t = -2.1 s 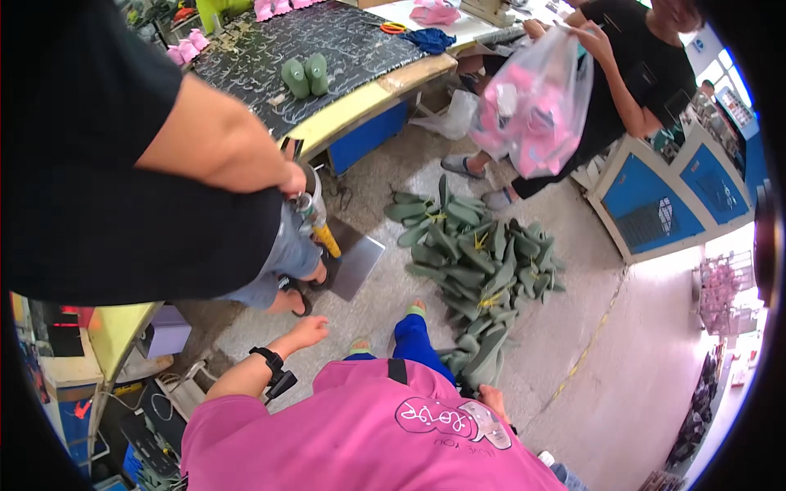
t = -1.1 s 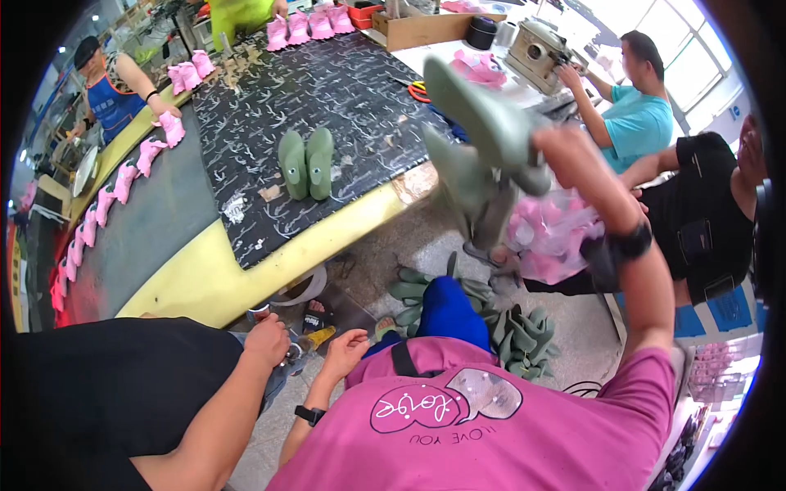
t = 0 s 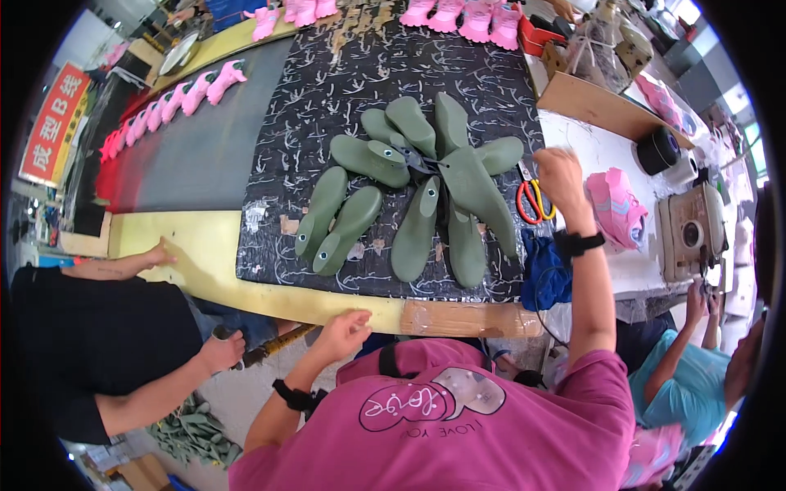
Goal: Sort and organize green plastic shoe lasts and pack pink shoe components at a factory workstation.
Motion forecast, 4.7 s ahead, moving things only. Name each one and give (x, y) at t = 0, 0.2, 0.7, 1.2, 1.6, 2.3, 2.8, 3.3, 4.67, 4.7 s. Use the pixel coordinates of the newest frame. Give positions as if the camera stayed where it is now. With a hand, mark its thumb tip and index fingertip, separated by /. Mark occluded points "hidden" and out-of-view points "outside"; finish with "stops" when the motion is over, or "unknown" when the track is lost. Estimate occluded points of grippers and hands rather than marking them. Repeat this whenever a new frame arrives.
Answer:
tied bundle of green shoe lasts: (432, 178) (432, 178) (432, 178) (427, 179) (427, 182) (426, 184) (428, 187) (428, 190) (407, 220) (409, 221)
red and yellow scissors: (532, 196) (532, 196) (540, 215) (454, 246) (425, 246) (405, 238) (464, 296) (461, 321) (496, 292) (496, 292)
dark tie strap: (418, 161) (418, 161) (418, 161) (411, 187) (401, 194) (394, 196) (392, 197) (407, 203) (351, 142) (341, 127)
left hand: (367, 328)/(368, 313) (395, 256)/(399, 241) (407, 173)/(420, 158) (397, 184)/(398, 179) (390, 192)/(390, 187) (377, 193)/(378, 199) (357, 211)/(359, 199) (394, 201)/(382, 202) (330, 74)/(326, 129) (319, 56)/(313, 115)
right hand: (540, 156)/(539, 148) (530, 212)/(543, 200) (538, 208)/(534, 216) (436, 258)/(435, 251) (427, 223)/(414, 256) (388, 230)/(400, 246) (447, 300)/(462, 295) (447, 322)/(458, 315) (353, 148)/(353, 139) (349, 130)/(347, 124)

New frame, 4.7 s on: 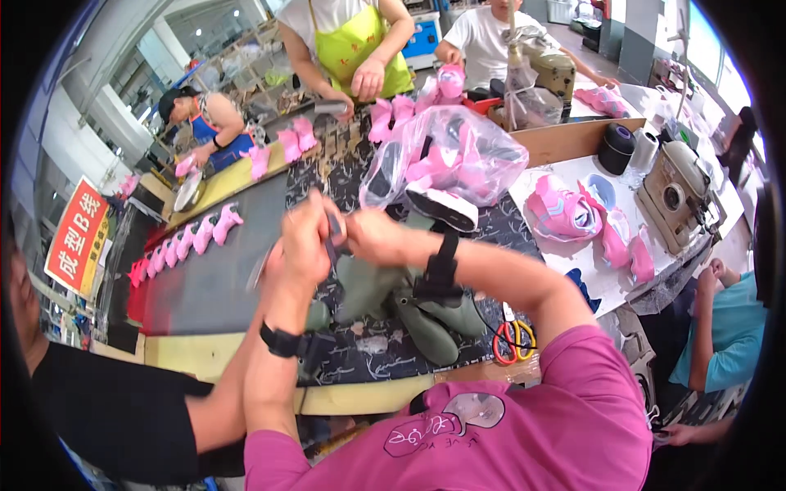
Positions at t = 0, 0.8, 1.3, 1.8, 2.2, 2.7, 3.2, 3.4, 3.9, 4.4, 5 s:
dark tie strap: (333, 233) (356, 208) (423, 310) (494, 363) hidden hidden hidden hidden hidden hidden hidden
green plastic shoe last: hidden hidden (355, 283) (355, 283) (355, 283) (352, 284) (337, 311) (335, 321) stops
green plastic shoe last: hidden hidden (420, 280) (420, 280) (420, 280) (420, 280) (430, 283) (394, 282) (402, 300) (339, 210) hidden
left hand: (311, 191)/(317, 233) (216, 96)/(214, 118) (448, 325)/(453, 303) (484, 383)/(498, 353) (399, 339)/(399, 337) (360, 307)/(343, 301) (351, 344)/(333, 330) (392, 331)/(365, 311) (378, 307)/(365, 271) (384, 338)/(364, 315) (394, 357)/(385, 333)
right hand: (346, 240)/(344, 236) (378, 232)/(395, 248) (430, 316)/(434, 327) (493, 370)/(492, 356) (602, 410)/(606, 405) (472, 310)/(467, 304) (394, 279)/(402, 260) (369, 281)/(374, 258) (432, 270)/(412, 287) (353, 213)/(351, 220) (445, 312)/(458, 302)

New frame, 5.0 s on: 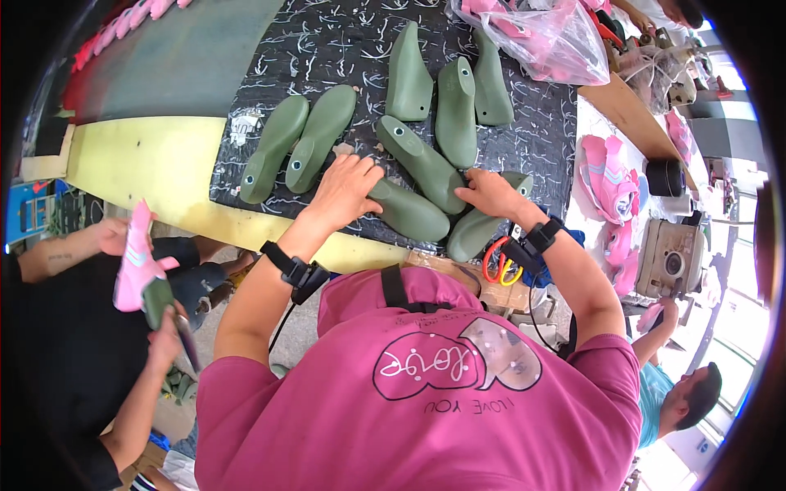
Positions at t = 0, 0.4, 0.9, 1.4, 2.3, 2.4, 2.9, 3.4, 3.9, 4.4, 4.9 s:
green plastic shoe last: (403, 209) (376, 216) (411, 243) (461, 166) outside stops
green plastic shoe last: (422, 163) (422, 163) (422, 163) (401, 142) (345, 161) (333, 161) (308, 169) stops
green plastic shoe last: (409, 74) (409, 74) (409, 74) (409, 74) (399, 92) (397, 105) (421, 84) outside stops
green plastic shoe last: (456, 112) (456, 112) (456, 112) (456, 112) (456, 112) (456, 112) (456, 112) (458, 117) (405, 168) (417, 20) outside
left hand: (372, 211)/(377, 178) (351, 231)/(336, 212) (387, 260)/(367, 244) (396, 141)/(404, 121) (339, 199)/(316, 200) (327, 199)/(304, 201) (370, 213)/(365, 190) (372, 206)/(367, 183) (353, 200)/(346, 178) (356, 203)/(351, 183) (357, 202)/(352, 183)
right hand: (454, 189)/(467, 183) (432, 190)/(445, 182) (425, 205)/(422, 208) (515, 205)/(487, 194) (420, 57)/(410, 47) (436, 81)/(433, 64) (460, 91)/(448, 100) (454, 108)/(478, 99) (436, 187)/(435, 153) (446, 28)/(428, 39) (460, 85)/(484, 90)

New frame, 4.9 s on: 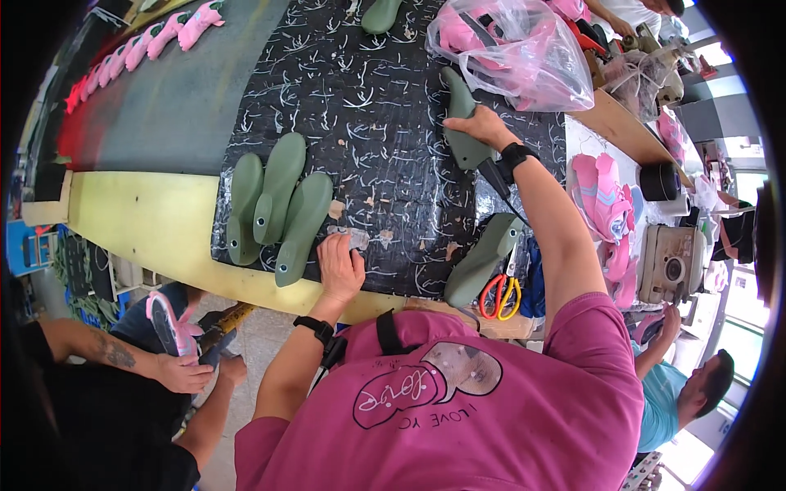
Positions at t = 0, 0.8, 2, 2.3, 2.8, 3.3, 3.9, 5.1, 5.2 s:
red and yellow scissors: (502, 291) (502, 291) (493, 277) (497, 246) (559, 131) stops
green plastic shoe last: (464, 120) (380, 214) (367, 203) (364, 200) (361, 199) (359, 199) (353, 218) stops
green plastic shoe last: (481, 259) (481, 259) (481, 259) (481, 259) (481, 259) (481, 259) (434, 237) (396, 219) (399, 216)
left hand: (353, 251)/(347, 234) (401, 228)/(377, 193) (358, 237)/(352, 217) (368, 229)/(359, 214) (367, 236)/(360, 223) (378, 229)/(369, 218) (414, 246)/(415, 216) (380, 236)/(384, 216) (383, 236)/(386, 214)
right hand: (445, 122)/(471, 122) (487, 197)/(484, 177) (483, 283)/(498, 274) (495, 242)/(508, 236) (486, 201)/(496, 186) (463, 250)/(471, 226) (460, 250)/(468, 228) (452, 247)/(461, 226) (453, 248)/(464, 227)

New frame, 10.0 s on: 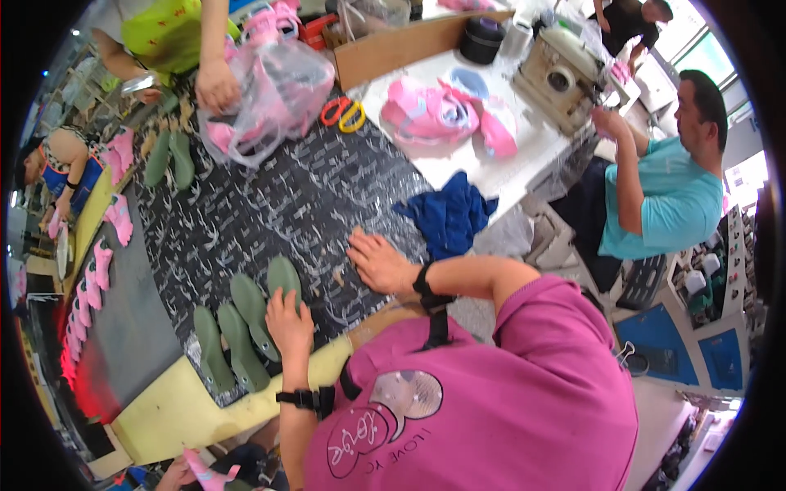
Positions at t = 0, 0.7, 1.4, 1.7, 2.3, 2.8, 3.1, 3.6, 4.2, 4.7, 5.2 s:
dark blue cloth: (447, 214) (447, 214) (451, 213) (448, 202) (446, 208) (445, 223) (446, 226) (382, 390) (363, 396) (360, 397) (320, 352)
white plastic bucket: hidden hidden hidden hidden hidden hidden hidden (278, 395) (270, 362) (282, 378) (312, 368)
left hand: (303, 308)/(293, 294) (300, 306)/(289, 294) (313, 303)/(302, 290) (318, 301)/(305, 292) (311, 297)/(295, 286) (302, 285)/(289, 286) (311, 310)/(302, 310) (355, 396)/(351, 393) (293, 356)/(298, 365) (306, 384)/(310, 385) (347, 361)/(343, 368)
right hand: (361, 269)/(349, 249) (359, 269)/(348, 249) (435, 233)/(430, 215) (441, 227)/(433, 210) (437, 227)/(429, 212) (458, 250)/(436, 225) (452, 245)/(439, 225) (387, 400)/(374, 390) (356, 390)/(355, 386) (349, 386)/(349, 390) (297, 337)/(299, 337)

